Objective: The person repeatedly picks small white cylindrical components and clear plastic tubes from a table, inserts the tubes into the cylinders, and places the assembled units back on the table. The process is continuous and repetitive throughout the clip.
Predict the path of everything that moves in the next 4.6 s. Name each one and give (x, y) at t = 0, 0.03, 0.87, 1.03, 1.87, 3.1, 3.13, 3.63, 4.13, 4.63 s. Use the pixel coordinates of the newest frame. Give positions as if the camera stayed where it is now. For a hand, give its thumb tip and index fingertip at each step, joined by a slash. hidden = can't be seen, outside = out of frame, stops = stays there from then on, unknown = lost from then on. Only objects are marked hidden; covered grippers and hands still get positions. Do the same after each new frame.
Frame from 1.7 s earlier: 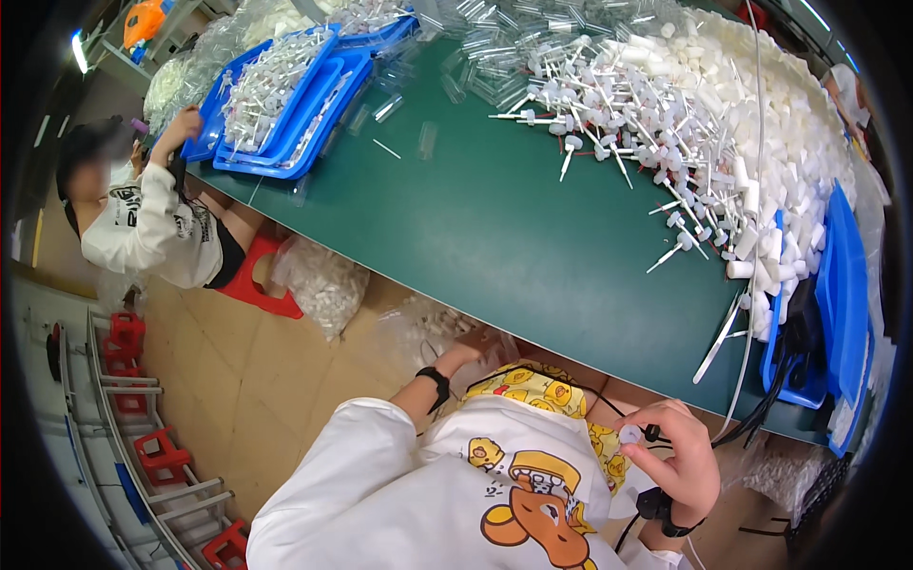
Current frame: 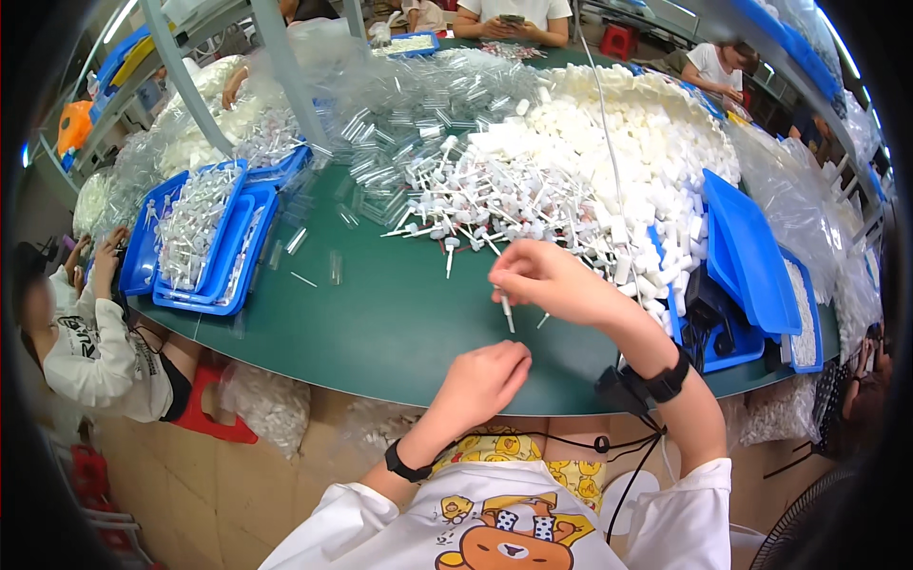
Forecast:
grey plug with white stem: (505, 302) (493, 298) (351, 277) (398, 295) hidden hidden hidden (555, 271) (578, 255) (590, 258)
white plastic cylinder: hidden hidden hidden hidden hidden (603, 216) (601, 216) (569, 229) (527, 245) (534, 246)
left hand: (523, 361)/(520, 359) (525, 363)/(522, 360) (523, 369)/(524, 360) (509, 356)/(508, 343) (544, 246)/(550, 260) (536, 244)/(550, 252) (537, 244)/(551, 252) (538, 233)/(557, 243) (533, 234)/(543, 246) (537, 243)/(544, 228)
right hand: (496, 279)/(500, 280) (478, 273)/(483, 273) (335, 276)/(344, 264) (395, 296)/(396, 284) (607, 252)/(618, 244) (600, 244)/(611, 238) (601, 245)/(612, 238) (554, 277)/(552, 258) (595, 245)/(573, 235) (597, 249)/(573, 235)

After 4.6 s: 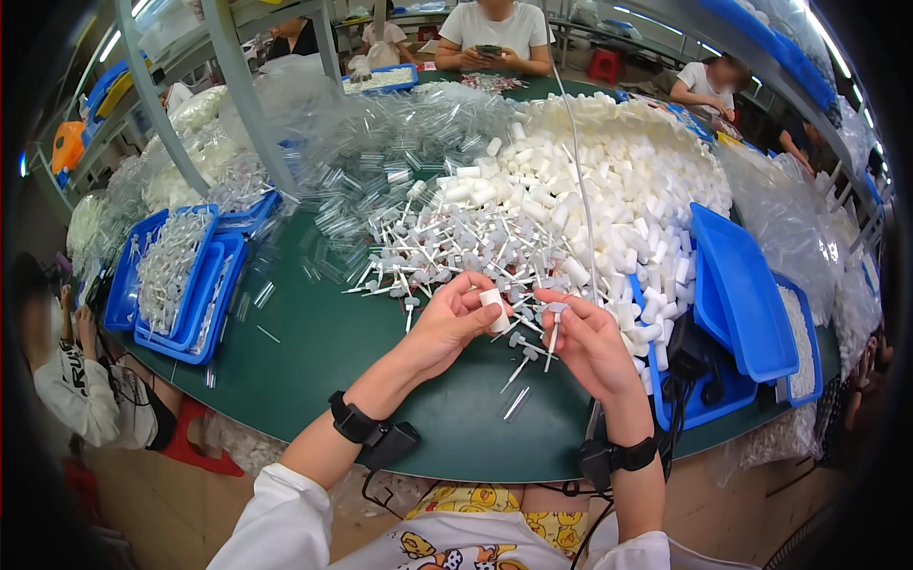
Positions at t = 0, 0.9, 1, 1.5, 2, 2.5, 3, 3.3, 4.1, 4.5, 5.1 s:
grey plug with white stem: (555, 321) (538, 320) (538, 325) (521, 326) (524, 330) (519, 330) (523, 329) (526, 322) (597, 289) (583, 307) (566, 319)
white plastic cylinder: (494, 309) (513, 331) (512, 331) (513, 332) (520, 349) (516, 347) (516, 343) (517, 340) (578, 299) (563, 314) (547, 327)
clear plastic tube: (515, 402) (515, 402) (515, 402) (515, 402) (515, 402) (515, 402) (515, 402) (515, 402) (537, 392) (523, 332) (517, 338)
left hand: (495, 307)/(505, 288) (514, 329)/(521, 308) (514, 329)/(520, 307) (509, 326)/(521, 309) (514, 335)/(531, 323) (514, 344)/(518, 315) (518, 346)/(513, 326) (517, 340)/(516, 326) (539, 399)/(523, 382) (526, 344)/(532, 330) (528, 352)/(525, 342)
right hand: (561, 312)/(537, 295) (535, 327)/(528, 295) (535, 333)/(525, 302) (521, 335)/(513, 307) (530, 331)/(517, 313) (527, 328)/(516, 316) (536, 324)/(525, 315) (524, 338)/(523, 312) (578, 305)/(573, 280) (563, 326)/(565, 298) (543, 339)/(546, 310)

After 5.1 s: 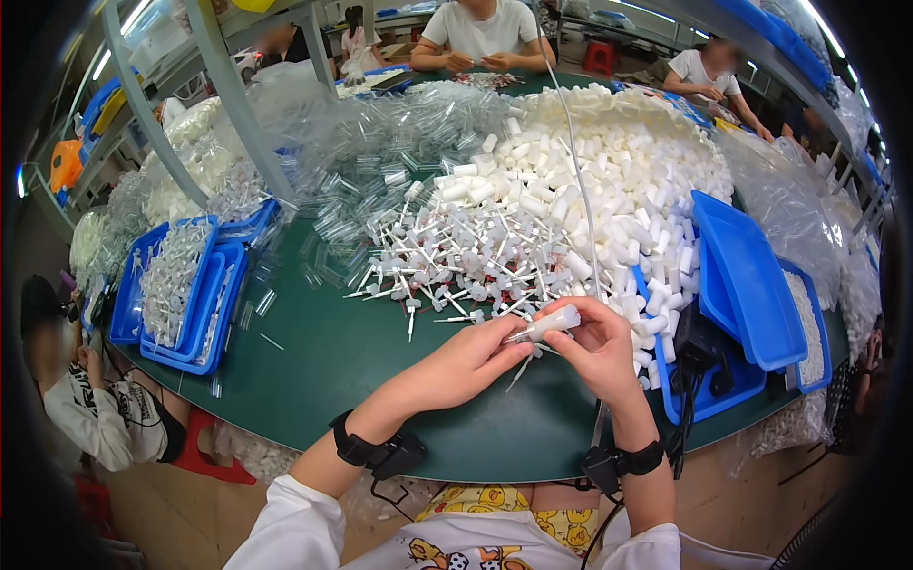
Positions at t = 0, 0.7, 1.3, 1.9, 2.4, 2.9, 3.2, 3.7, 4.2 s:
grey plug with white stem: (569, 315) (562, 313) (556, 332) (550, 333) (545, 334) (538, 330) (531, 333) (524, 337) (533, 322)
white plastic cylinder: (551, 323) (542, 323) (534, 343) (528, 344) (529, 345) (530, 342) (518, 353) (512, 359) (528, 340)
left hand: (531, 350)/(529, 340) (534, 343)/(552, 336) (536, 347)/(549, 357) (536, 344)/(542, 363) (531, 346)/(548, 358) (536, 347)/(549, 357) (523, 326)/(533, 361) (516, 328)/(528, 366) (538, 352)/(545, 360)
right hand: (546, 336)/(548, 306) (545, 327)/(537, 307) (550, 326)/(530, 322) (551, 325)/(532, 327) (560, 324)/(523, 317) (572, 318)/(517, 291) (544, 329)/(488, 324) (535, 333)/(485, 335) (554, 318)/(497, 323)

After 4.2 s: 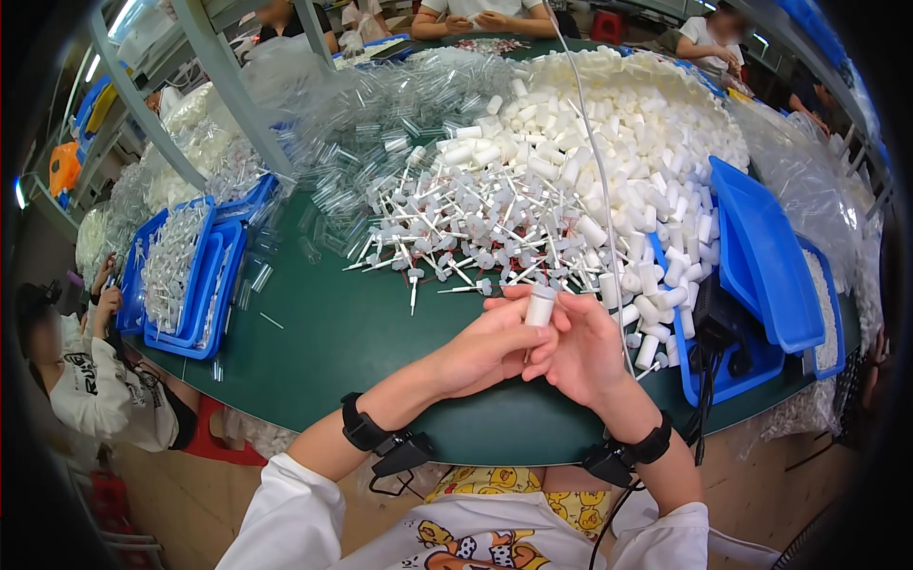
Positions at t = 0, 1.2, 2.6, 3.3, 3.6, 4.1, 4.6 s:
grey plug with white stem: (544, 292) (531, 328) hidden hidden hidden (535, 312) (539, 327)
white plastic cylinder: (538, 312) (527, 354) hidden hidden hidden (524, 338) (524, 351)
left hand: (549, 325)/(557, 334) (531, 314)/(549, 332) (551, 353)/(535, 379) (545, 365)/(534, 376) (542, 361)/(529, 374) (512, 288)/(536, 348) (521, 306)/(530, 364)
right hand: (567, 288)/(504, 294) (531, 320)/(500, 316) (502, 343)/(471, 332) (508, 339)/(477, 329) (509, 342)/(478, 329) (564, 300)/(520, 341) (549, 314)/(534, 360)

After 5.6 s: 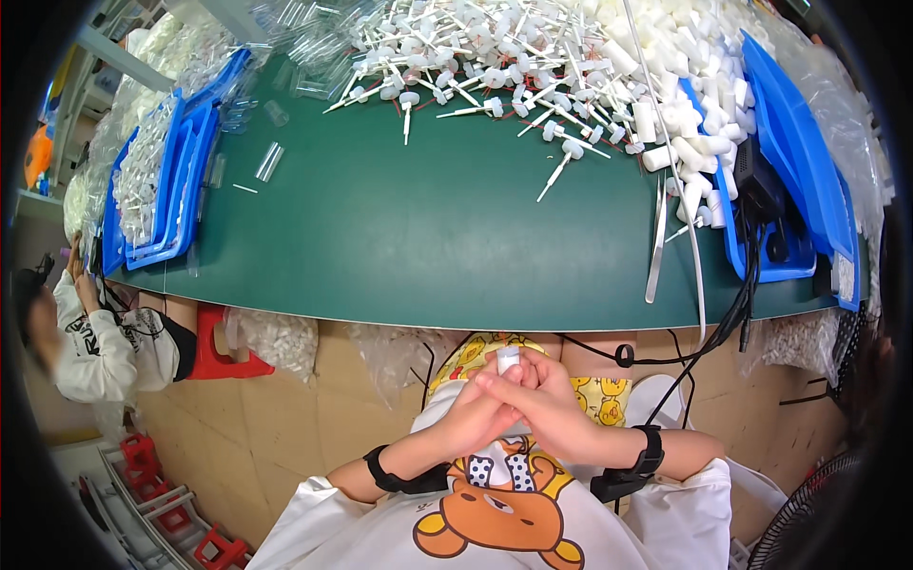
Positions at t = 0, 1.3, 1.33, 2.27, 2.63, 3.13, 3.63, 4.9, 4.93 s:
grey plug with white stem and red wire: (568, 155) (568, 155) (568, 155) (568, 155) (568, 155) (568, 155) (568, 155) (588, 180) (593, 183)
left hand: (510, 366)/(522, 375) (537, 363)/(549, 351) (535, 361)/(548, 349) (512, 362)/(509, 384) (504, 377)/(512, 378) (415, 357)/(418, 351) (430, 397)/(429, 398) (516, 286)/(523, 286) (517, 288)/(523, 287)
right hand: (489, 379)/(490, 365) (516, 363)/(505, 355) (515, 361)/(504, 353) (476, 360)/(479, 359) (471, 383)/(482, 362) (511, 433)/(509, 414) (506, 433)/(505, 414) (633, 140)/(636, 125) (639, 140)/(640, 126)

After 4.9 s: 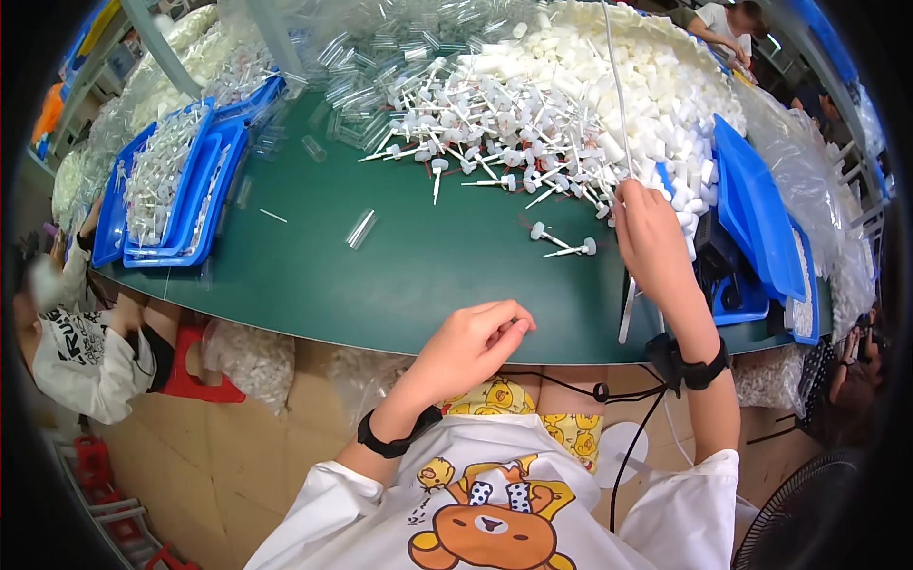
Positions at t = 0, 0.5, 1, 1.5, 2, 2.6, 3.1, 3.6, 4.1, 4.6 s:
white plastic cylinder: hidden hidden (610, 233) (544, 351) (481, 352) (515, 360) (534, 380) (538, 380) (538, 370) (548, 368)
grey plug with white stem: hidden hidden hidden (566, 372) (601, 372) (612, 354) (599, 388) (567, 393) (571, 385) (565, 365)
grey plug with white stem and red wire: (544, 234) (542, 259) (547, 268) stops
grey plug with white stem and red wire: (582, 248) (582, 277) (578, 293) stops
left hand: (521, 328)/(525, 328) (547, 337)/(557, 327) (566, 338)/(571, 329) (538, 361)/(547, 325) (477, 328)/(494, 366) (531, 377)/(530, 342) (541, 400)/(548, 342) (539, 393)/(549, 346) (538, 377)/(544, 333) (547, 384)/(551, 337)
right hand: (621, 216)/(624, 205) (624, 206)/(625, 200) (621, 281)/(614, 252) (561, 398)/(565, 389) (602, 396)/(602, 388) (608, 380)/(597, 327) (596, 408)/(588, 372) (550, 407)/(565, 377) (554, 398)/(568, 365) (553, 376)/(572, 348)

